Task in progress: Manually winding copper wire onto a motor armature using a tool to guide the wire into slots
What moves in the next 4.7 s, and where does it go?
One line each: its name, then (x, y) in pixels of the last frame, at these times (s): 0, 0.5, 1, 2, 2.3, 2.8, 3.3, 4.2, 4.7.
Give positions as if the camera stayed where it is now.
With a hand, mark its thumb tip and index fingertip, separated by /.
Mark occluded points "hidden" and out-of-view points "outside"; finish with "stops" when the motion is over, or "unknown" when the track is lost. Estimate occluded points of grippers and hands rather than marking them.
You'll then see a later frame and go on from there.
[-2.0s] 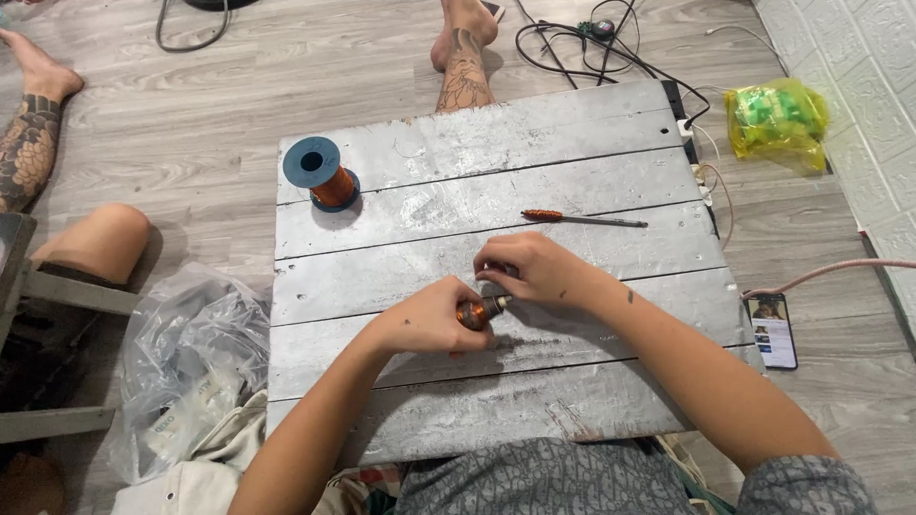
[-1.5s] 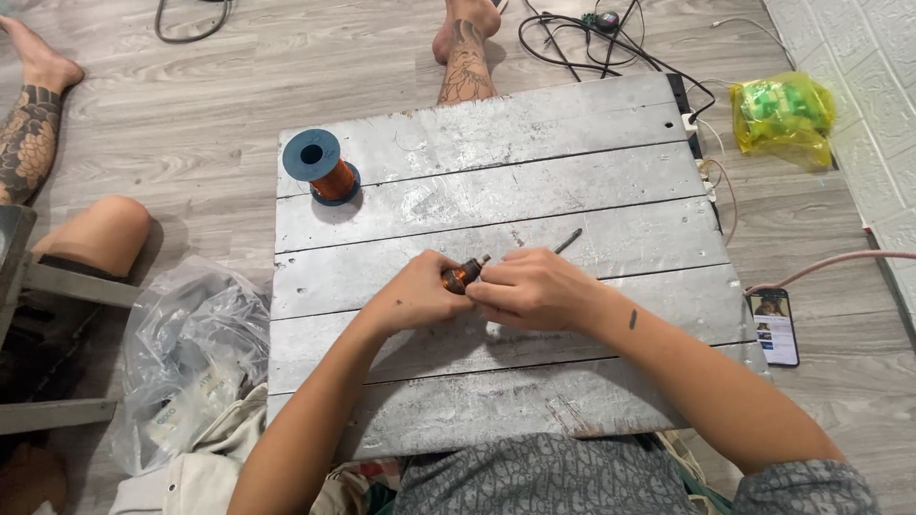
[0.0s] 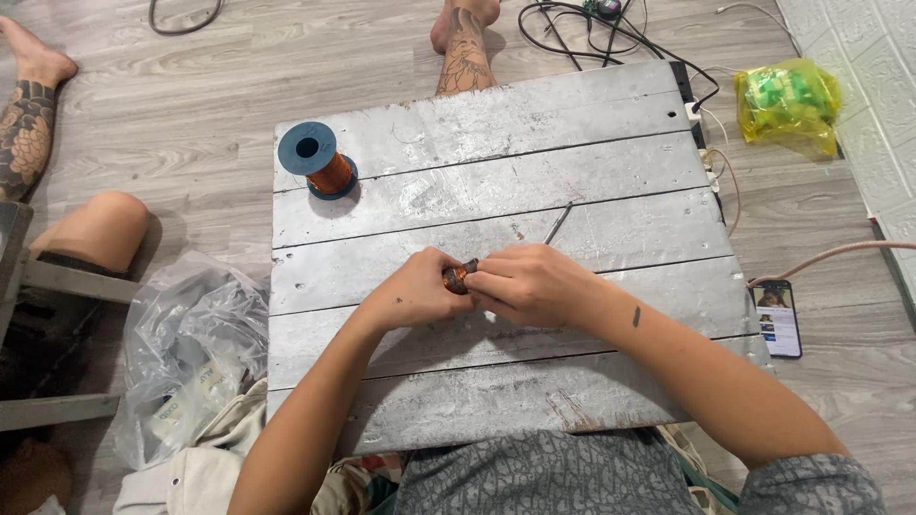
copper-wound motor armature: (455, 280) (444, 274) (462, 288) (424, 260) (405, 245) (341, 220) (174, 221) (198, 265) (445, 245)
thin gray rod tool with copper-wrapped end: (551, 236) (551, 236) (551, 236) (510, 245) (530, 214) (587, 170) (632, 152) (651, 148) (639, 182)
left hand: (479, 304)/(453, 311) (473, 299)/(453, 306) (486, 306)/(458, 314) (442, 242)/(441, 268) (415, 219)/(420, 240) (341, 188)/(358, 203) (162, 185)/(186, 190) (194, 238)/(208, 239) (461, 241)/(458, 264)
right hand: (473, 287)/(478, 289) (487, 269)/(471, 259) (479, 273)/(480, 271) (509, 254)/(498, 238) (522, 230)/(514, 210) (577, 183)/(574, 163) (619, 162)/(613, 147) (657, 153)/(659, 149) (486, 243)/(471, 247)

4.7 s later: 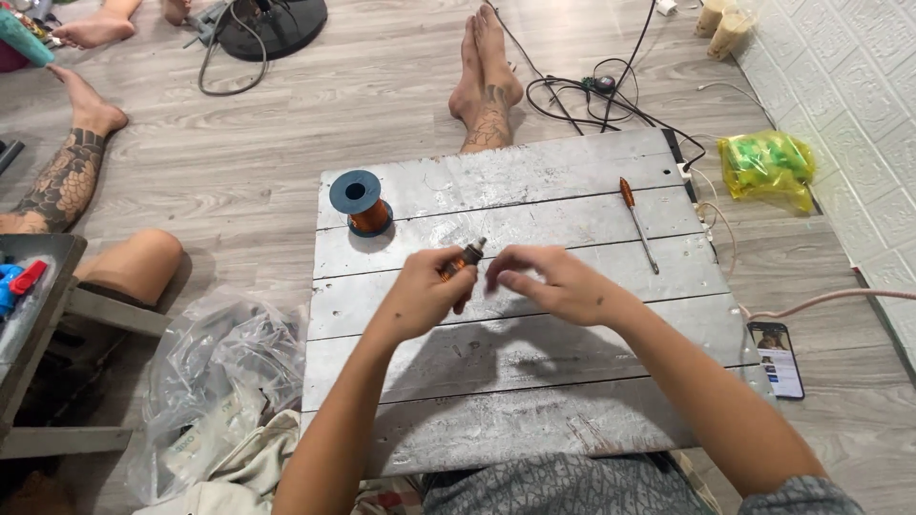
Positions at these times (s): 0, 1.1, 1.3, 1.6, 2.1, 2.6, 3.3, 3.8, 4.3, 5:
copper-wound motor armature: (462, 273) (489, 327) (475, 309) (457, 294) (498, 334) (460, 293) (480, 311) (468, 299) (491, 326) (468, 301)
left hand: (477, 270)/(474, 291) (516, 347)/(489, 351) (500, 328)/(476, 336) (485, 310)/(464, 319) (522, 356)/(494, 362) (486, 306)/(467, 318) (510, 332)/(482, 341) (497, 315)/(471, 326) (514, 345)/(488, 352) (491, 326)/(480, 329)
right hand: (501, 271)/(486, 276) (492, 302)/(490, 303) (495, 309)/(498, 309) (495, 307)/(498, 302) (498, 291)/(498, 292) (501, 303)/(487, 299) (489, 300)/(494, 298) (497, 300)/(497, 303) (499, 285)/(497, 288) (501, 296)/(496, 300)

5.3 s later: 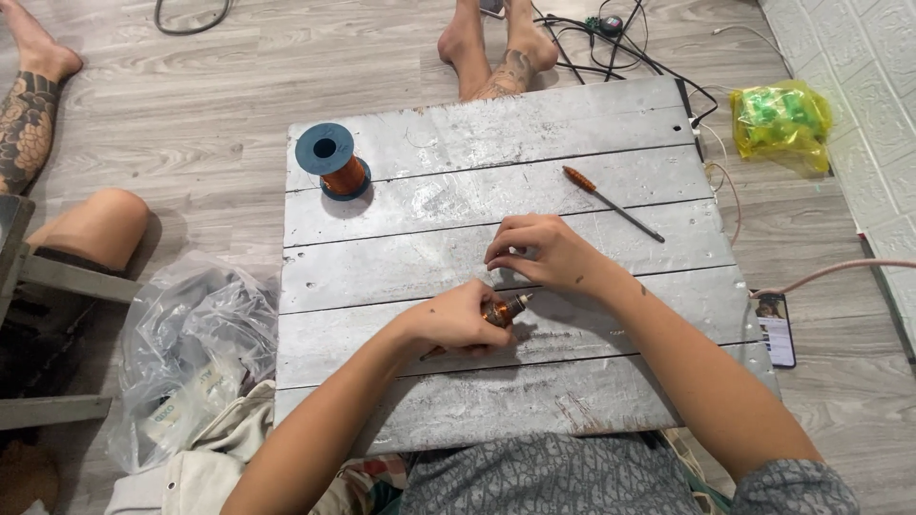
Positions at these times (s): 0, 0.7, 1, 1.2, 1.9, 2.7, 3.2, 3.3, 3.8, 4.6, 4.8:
copper-wound motor armature: (495, 312) (453, 264) (478, 304) (496, 325) (454, 265) (486, 288) (456, 263) (455, 262) (451, 256) (475, 303) (479, 303)
left hand: (506, 344)/(492, 346) (483, 282)/(473, 286) (498, 329)/(484, 330) (513, 350)/(486, 352) (486, 284)/(470, 289) (517, 311)/(488, 321) (487, 277)/(471, 289) (483, 279)/(467, 288) (477, 267)/(462, 276) (491, 328)/(472, 329) (501, 327)/(471, 331)

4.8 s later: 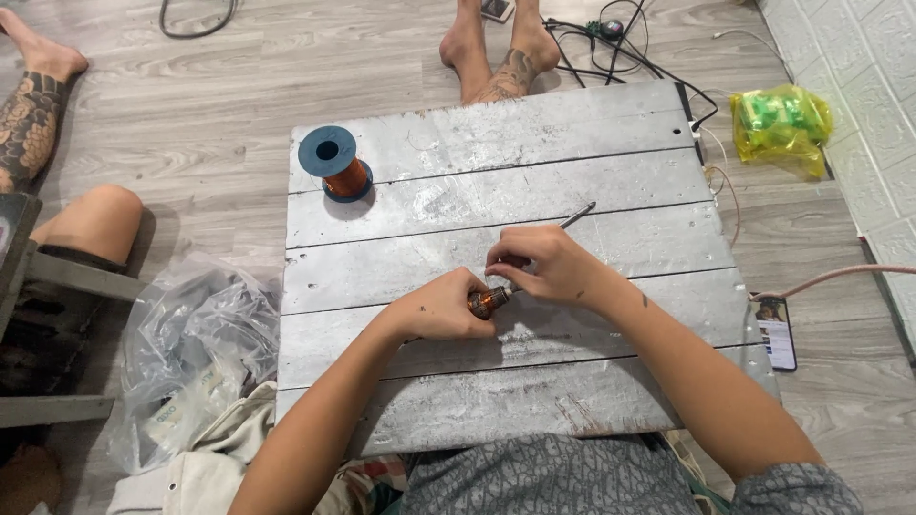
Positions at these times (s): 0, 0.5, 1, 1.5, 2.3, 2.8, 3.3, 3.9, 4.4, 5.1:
copper-wound motor armature: (481, 303) (456, 266) (446, 267) (427, 248) (297, 211) (214, 210) (273, 221) (432, 263) (442, 271) (485, 318)
thin gray rod tool with copper-wrapped end: (567, 223) (567, 223) (567, 223) (544, 222) (645, 168) (673, 141) (667, 149) (583, 218) stops
left hand: (503, 327)/(473, 331) (491, 272)/(469, 291) (472, 255)/(465, 286) (444, 228)/(448, 252) (282, 172)/(304, 183) (185, 171)/(211, 178) (265, 183)/(282, 195) (457, 255)/(454, 279) (465, 282)/(456, 301) (504, 346)/(470, 348)
right hand: (489, 266)/(492, 268) (489, 274)/(484, 269) (499, 266)/(497, 259) (536, 228)/(539, 225) (628, 180)/(628, 172) (661, 146)/(650, 130) (664, 152)/(656, 141) (568, 207)/(586, 189) (478, 275)/(476, 299) (490, 271)/(492, 266)

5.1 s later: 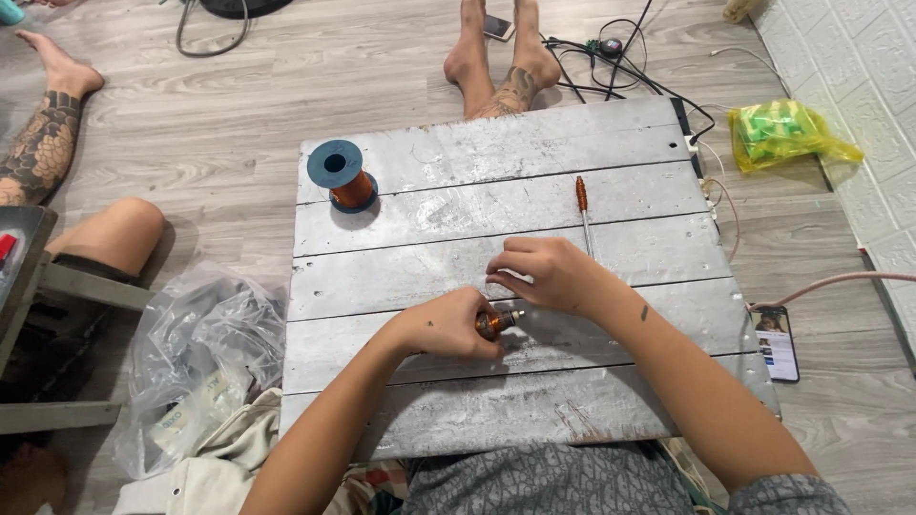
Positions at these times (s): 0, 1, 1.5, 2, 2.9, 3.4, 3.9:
copper-wound motor armature: (488, 323) (486, 303) (451, 272) (482, 308) (467, 285) (478, 291) (457, 274)
left hand: (507, 351)/(473, 352) (509, 331)/(479, 335) (476, 292)/(459, 297) (502, 332)/(470, 335) (487, 308)/(466, 314) (498, 311)/(469, 319) (481, 291)/(454, 299)

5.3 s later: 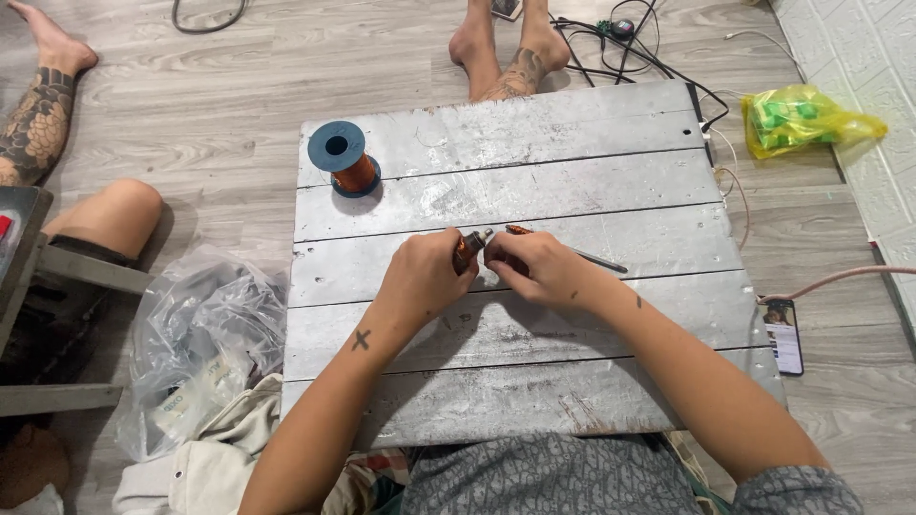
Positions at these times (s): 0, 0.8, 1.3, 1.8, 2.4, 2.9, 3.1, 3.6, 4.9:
copper-wound motor armature: (462, 256) (489, 274) (476, 259) (448, 250) (413, 228) (337, 215) (306, 209) (284, 212) (456, 269)
thin gray rod tool with copper-wrapped end: (571, 252) (571, 252) (571, 252) (571, 252) (530, 251) (592, 190) (610, 174) (641, 165) (622, 208)
left hand: (470, 261)/(455, 260) (483, 280)/(470, 277) (476, 270)/(459, 269) (477, 254)/(459, 275) (443, 219)/(433, 252) (343, 180)/(353, 198) (306, 170)/(318, 189) (283, 168)/(297, 192) (483, 278)/(469, 285)
right hand: (489, 268)/(488, 261) (491, 263)/(497, 260) (488, 270)/(493, 265) (489, 266)/(493, 261) (516, 257)/(519, 250) (573, 193)/(556, 189) (600, 174)/(584, 167) (643, 167)/(631, 158) (495, 263)/(502, 270)

